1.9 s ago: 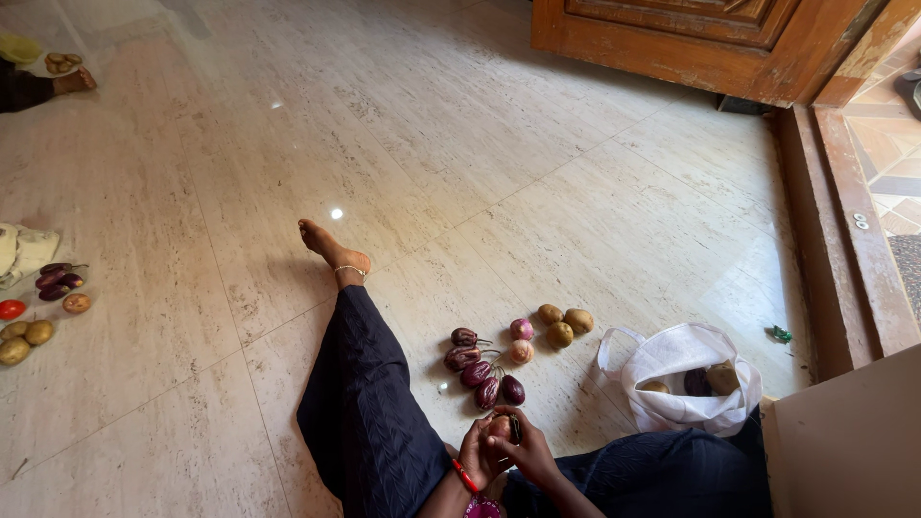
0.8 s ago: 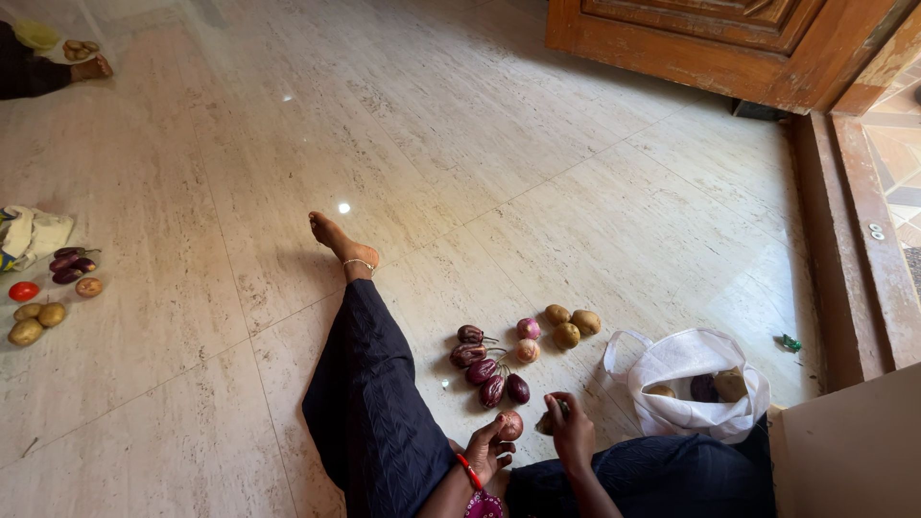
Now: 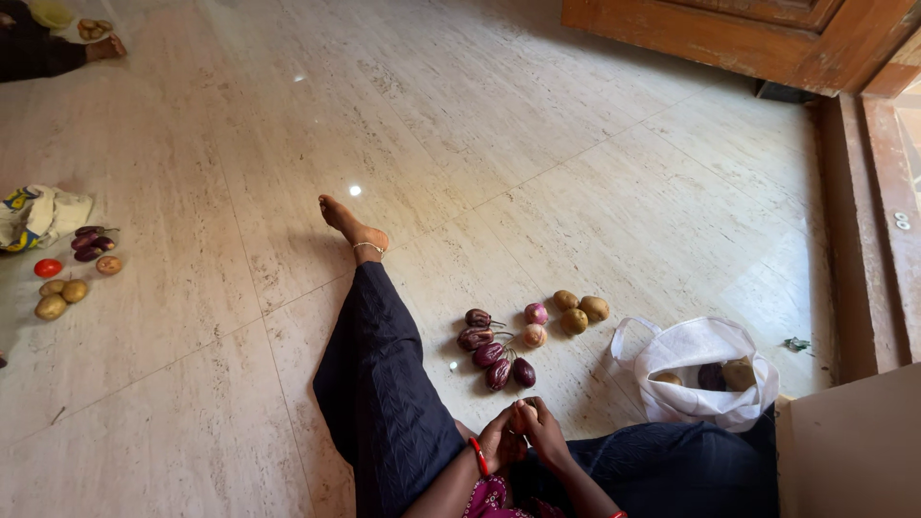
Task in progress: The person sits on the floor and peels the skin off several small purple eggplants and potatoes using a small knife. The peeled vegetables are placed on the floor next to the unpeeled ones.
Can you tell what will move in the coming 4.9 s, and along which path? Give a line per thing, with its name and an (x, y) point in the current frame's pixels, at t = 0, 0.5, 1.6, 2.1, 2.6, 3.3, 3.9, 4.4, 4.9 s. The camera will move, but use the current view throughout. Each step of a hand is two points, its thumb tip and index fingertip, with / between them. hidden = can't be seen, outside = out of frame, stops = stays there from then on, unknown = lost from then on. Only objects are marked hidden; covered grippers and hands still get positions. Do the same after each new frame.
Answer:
small dark green scrub pad: (527, 436) (531, 405) (519, 414) (522, 402) (522, 404) (514, 392) (509, 401) (505, 409) (524, 403)
left hand: (513, 400)/(532, 419) (508, 409)/(515, 409) (506, 410)/(524, 411) (507, 409)/(517, 402) (512, 417)/(519, 400) (501, 405)/(507, 394) (517, 416)/(521, 417) stops
right hand: (522, 403)/(522, 405) (521, 404)/(523, 401) (505, 437)/(505, 399) (508, 433)/(519, 385) (511, 422)/(519, 389) (521, 422)/(512, 384) (516, 428)/(511, 402) (505, 422)/(509, 394) (518, 417)/(525, 401)

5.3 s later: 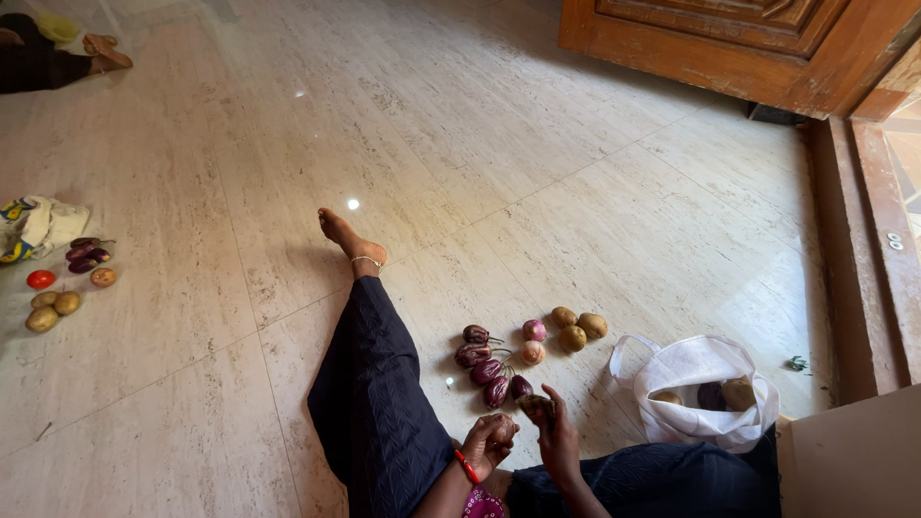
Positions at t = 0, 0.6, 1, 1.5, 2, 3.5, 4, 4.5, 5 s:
pale pinkish onion: (502, 429) (500, 435) (498, 439) (496, 444) (517, 441) (518, 431) (559, 412) (553, 387) (528, 401)
small dark green scrub pad: (534, 409) (521, 420) (513, 428) (502, 437) hidden (518, 418) (544, 406) (572, 392) (559, 425)
left hand: (503, 414)/(504, 414) (463, 404)/(507, 405) (473, 414)/(502, 404) (481, 411)/(513, 418) (507, 417)/(533, 454) (496, 416)/(523, 444) (559, 431)/(553, 395) (563, 406)/(544, 372) (548, 416)/(521, 392)
right hand: (538, 413)/(544, 389) (490, 464)/(472, 422) (498, 462)/(480, 424) (498, 462)/(494, 418) (521, 422)/(520, 422) (507, 428)/(506, 418) (574, 392)/(554, 396) (580, 378)/(567, 378) (560, 414)/(557, 411)

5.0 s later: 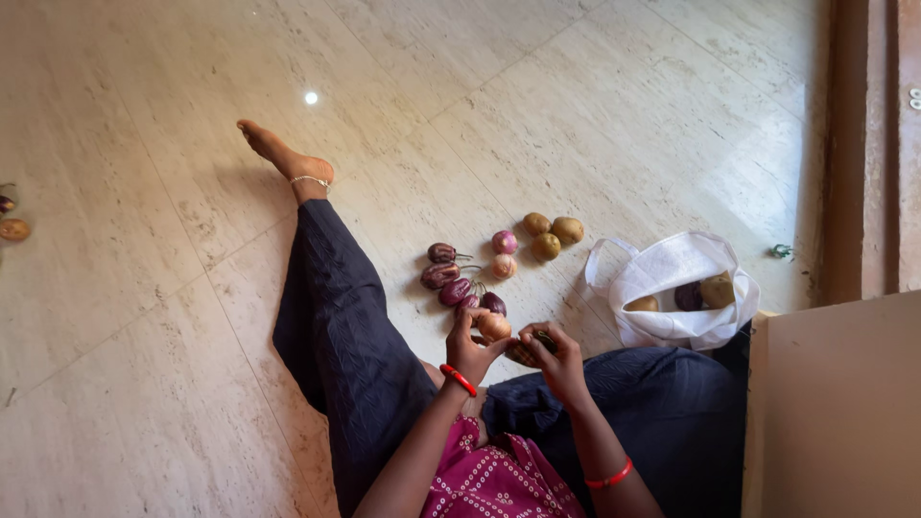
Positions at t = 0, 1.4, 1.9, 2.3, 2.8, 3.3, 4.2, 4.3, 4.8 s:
pale pinkish onion: (494, 327) (497, 358) (502, 357) (508, 354) (521, 356) hidden hidden hidden (503, 361)
small dark green scrub pad: (527, 348) (516, 337) (506, 353) (518, 335) hidden hidden hidden hidden hidden
left hand: (515, 340)/(487, 317) (486, 360)/(502, 336) (492, 349)/(501, 346) (492, 344)/(516, 360) (530, 378)/(513, 340) (478, 334)/(484, 336) (481, 342)/(507, 363) (482, 348)/(505, 363) (492, 357)/(503, 347)
right hand: (527, 338)/(524, 334) (518, 336)/(512, 320) (488, 361)/(490, 336) (516, 338)/(503, 337) (528, 327)/(511, 336) (488, 359)/(484, 327) (482, 360)/(486, 346) (491, 351)/(488, 346) (506, 340)/(511, 345)

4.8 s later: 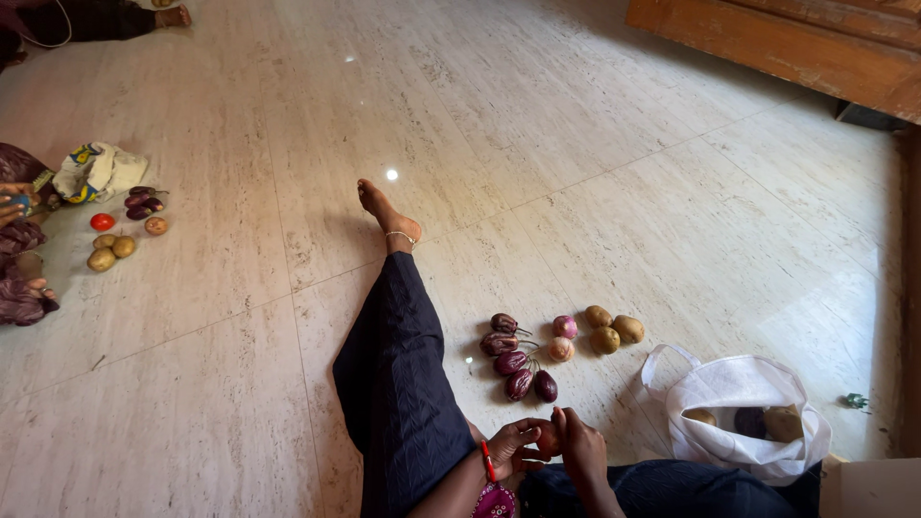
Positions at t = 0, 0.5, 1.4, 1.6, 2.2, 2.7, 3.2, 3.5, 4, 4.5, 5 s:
pale pinkish onion: (548, 437) (546, 429) (525, 425) (542, 421) (540, 424) (523, 402) (524, 407) (530, 408) (525, 410) (525, 419) hidden
small dark green scrub pad: hidden (553, 419) (536, 410) (536, 408) (536, 401) (536, 396) (527, 395) (530, 394) (534, 394) (527, 402) (526, 413)
left hand: (538, 429)/(549, 424) (537, 425)/(551, 423) (508, 403)/(544, 417) (518, 409)/(549, 425) (527, 415)/(544, 421) (509, 391)/(531, 400) (516, 400)/(536, 403) (508, 399)/(535, 405) (517, 402)/(522, 394) (519, 399)/(528, 401) (520, 402)/(529, 396)
right hand: (555, 415)/(558, 422) (548, 409)/(550, 400) (510, 438)/(516, 405) (533, 413)/(526, 410) (551, 405)/(542, 405) (535, 413)/(535, 387) (516, 430)/(517, 390) (517, 424)/(531, 389) (524, 429)/(526, 395) (516, 433)/(523, 397) (527, 427)/(525, 396)

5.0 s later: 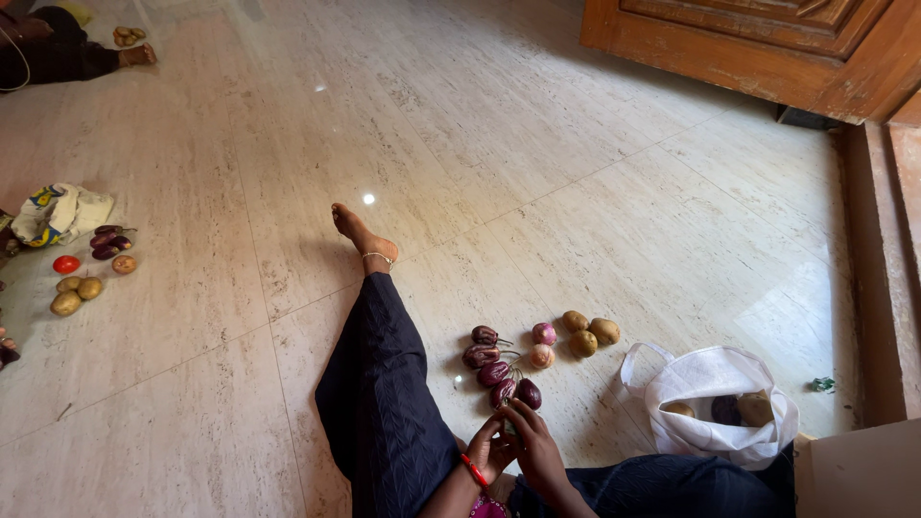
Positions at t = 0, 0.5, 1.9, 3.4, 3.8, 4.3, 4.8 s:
small dark green scrub pad: (508, 423) (511, 407) (525, 426) (519, 430) (531, 424) (520, 433) (530, 410)
left hand: (503, 414)/(511, 407) (500, 408)/(504, 396) (515, 418)/(510, 405) (514, 422)/(518, 417) (500, 408)/(521, 429) (510, 417)/(517, 416) (517, 435)/(523, 412)
right hand: (511, 438)/(506, 407) (516, 443)/(505, 412) (527, 431)/(523, 416) (511, 446)/(516, 408) (513, 434)/(516, 410) (508, 435)/(507, 407) (536, 414)/(526, 401)

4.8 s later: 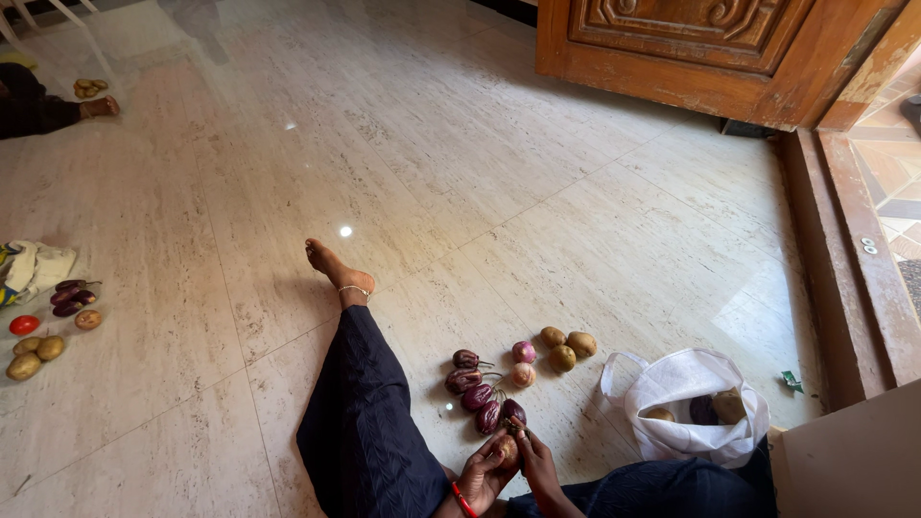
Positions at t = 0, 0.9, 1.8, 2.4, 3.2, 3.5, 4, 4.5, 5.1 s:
pale pinkish onion: (504, 449) (504, 443) (498, 457) (502, 451) (507, 443) (492, 451) (482, 438) (496, 441) (506, 451)
small dark green scrub pad: (514, 426) (527, 458) (513, 448) hidden hidden hidden (496, 433) (499, 431) (510, 429)
left hand: (502, 452)/(507, 429) (502, 442)/(501, 427) (512, 456)/(491, 433) (506, 456)/(499, 441) (498, 444)/(506, 437) (486, 445)/(491, 440) (484, 434)/(476, 425) (485, 433)/(496, 428) (502, 441)/(516, 455)
right hand: (519, 429)/(509, 417) (523, 451)/(508, 435) (508, 444)/(502, 436) (506, 470)/(501, 438) (507, 430)/(500, 434) (493, 429)/(488, 434) (496, 445)/(489, 419) (486, 459)/(486, 425) (512, 427)/(516, 443)

